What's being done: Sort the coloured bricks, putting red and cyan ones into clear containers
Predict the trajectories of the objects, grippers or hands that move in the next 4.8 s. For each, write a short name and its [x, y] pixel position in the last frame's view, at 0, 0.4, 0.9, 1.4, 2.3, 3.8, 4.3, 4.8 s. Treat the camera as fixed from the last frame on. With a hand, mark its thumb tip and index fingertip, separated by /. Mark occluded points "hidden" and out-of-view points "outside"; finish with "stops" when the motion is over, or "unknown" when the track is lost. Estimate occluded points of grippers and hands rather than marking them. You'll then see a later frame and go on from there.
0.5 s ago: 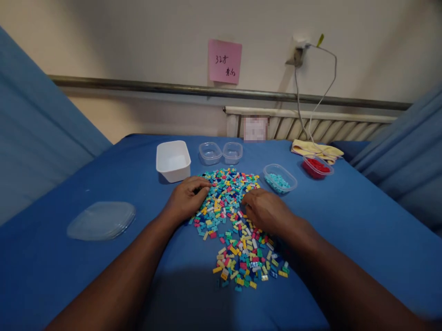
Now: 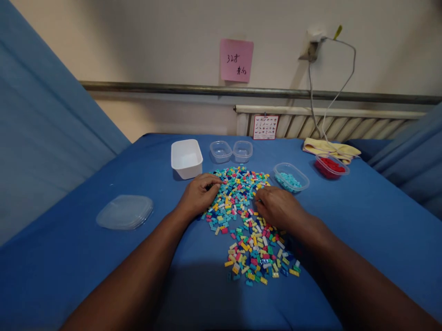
small cyan brick: hidden [257, 195] [293, 167] hidden hidden hidden hidden hidden
small cyan brick: hidden hidden hidden hidden hidden [249, 202] [269, 179] hidden
left hand: [219, 185]/[223, 187] [219, 185]/[222, 187] [219, 185]/[222, 186] [219, 185]/[222, 187] [219, 186]/[223, 187] [219, 185]/[223, 187] [224, 189]/[229, 189] [236, 212]/[237, 216]
right hand: [259, 201]/[260, 205] [262, 201]/[259, 202] [294, 173]/[291, 165] [259, 195]/[254, 195] [252, 210]/[246, 207] [259, 206]/[256, 209] [275, 185]/[266, 181] [258, 200]/[250, 199]

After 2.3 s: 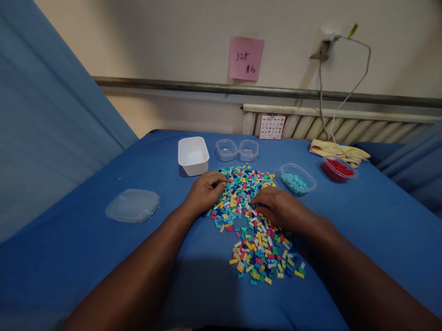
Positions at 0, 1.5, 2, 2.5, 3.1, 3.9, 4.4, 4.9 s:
small cyan brick: hidden [254, 201] [275, 179] hidden hidden hidden hidden hidden
left hand: [225, 183]/[228, 185] [225, 183]/[229, 184] [230, 187]/[235, 186] [241, 209]/[242, 213] [237, 209]/[241, 211] [224, 186]/[228, 185] [227, 187]/[232, 187] [232, 194]/[236, 196]
right hand: [257, 209]/[251, 206] [264, 205]/[261, 208] [281, 185]/[272, 180] [264, 199]/[256, 198] [258, 213]/[253, 216] [256, 203]/[248, 205] [255, 204]/[254, 206] [255, 204]/[252, 205]

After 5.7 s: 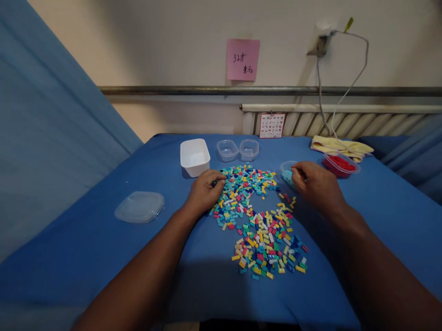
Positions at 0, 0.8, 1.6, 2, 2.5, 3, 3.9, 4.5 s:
small cyan brick: hidden hidden hidden hidden hidden hidden [261, 191] [277, 175]
left hand: [223, 181]/[227, 181] [230, 185]/[234, 185] stops
right hand: [293, 172]/[289, 173] [281, 193]/[266, 180] [286, 193]/[273, 183] [286, 199]/[269, 186] [272, 191]/[267, 191] [268, 191]/[260, 188] [267, 196]/[260, 192] [281, 179]/[274, 175]

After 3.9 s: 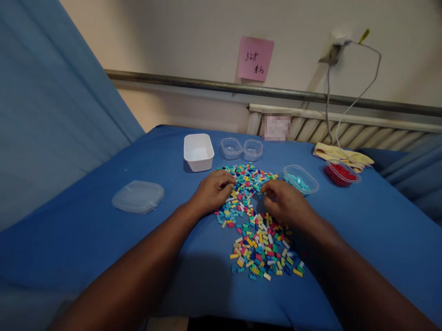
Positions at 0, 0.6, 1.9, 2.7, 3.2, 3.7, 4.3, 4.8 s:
small cyan brick: [262, 191] [280, 178] hidden hidden hidden hidden hidden hidden
right hand: [269, 197]/[262, 192] [284, 182]/[277, 177] [275, 191]/[266, 190] [290, 178]/[283, 175] [271, 186]/[264, 183] [277, 180]/[271, 177] [261, 193]/[250, 189] [266, 196]/[256, 190]

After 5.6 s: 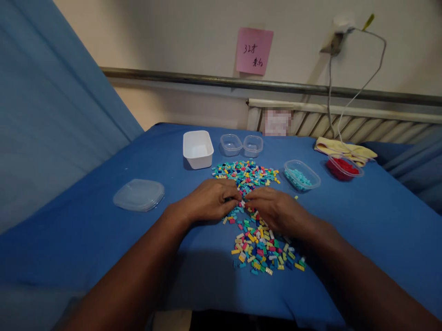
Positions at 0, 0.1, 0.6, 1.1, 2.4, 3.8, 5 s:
small cyan brick: hidden hidden hidden [237, 208] [298, 167] hidden hidden
small cyan brick: hidden hidden hidden hidden hidden [253, 193] [286, 175]
left hand: [238, 202]/[241, 206] [237, 207]/[242, 210] [233, 201]/[240, 202] [225, 211]/[234, 211] [238, 212]/[239, 216] [254, 195]/[250, 191] [234, 216]/[239, 220]
right hand: [257, 208]/[246, 208] [253, 214]/[242, 217] [246, 212]/[238, 212] [243, 216]/[235, 211] [299, 172]/[295, 169] [256, 197]/[249, 192] [288, 179]/[282, 176]

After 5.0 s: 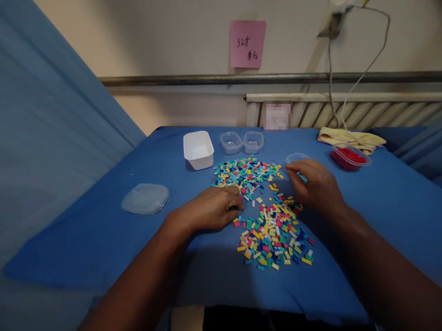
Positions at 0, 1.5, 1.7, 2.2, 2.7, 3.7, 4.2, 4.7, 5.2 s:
small cyan brick: [287, 169] [310, 164] hidden hidden hidden hidden hidden hidden hidden
left hand: [237, 214]/[242, 217] [224, 213]/[232, 211] [221, 219]/[230, 214] [223, 214]/[224, 216] [229, 210]/[228, 210] [226, 208]/[226, 210] [229, 204]/[229, 207] stops
right hand: [289, 173]/[283, 171] [312, 165]/[310, 161] [309, 166]/[307, 159] [240, 221]/[243, 221] [251, 213]/[250, 216] [241, 208]/[243, 210] [244, 207]/[245, 211] [239, 212]/[242, 211] [246, 201]/[243, 202]

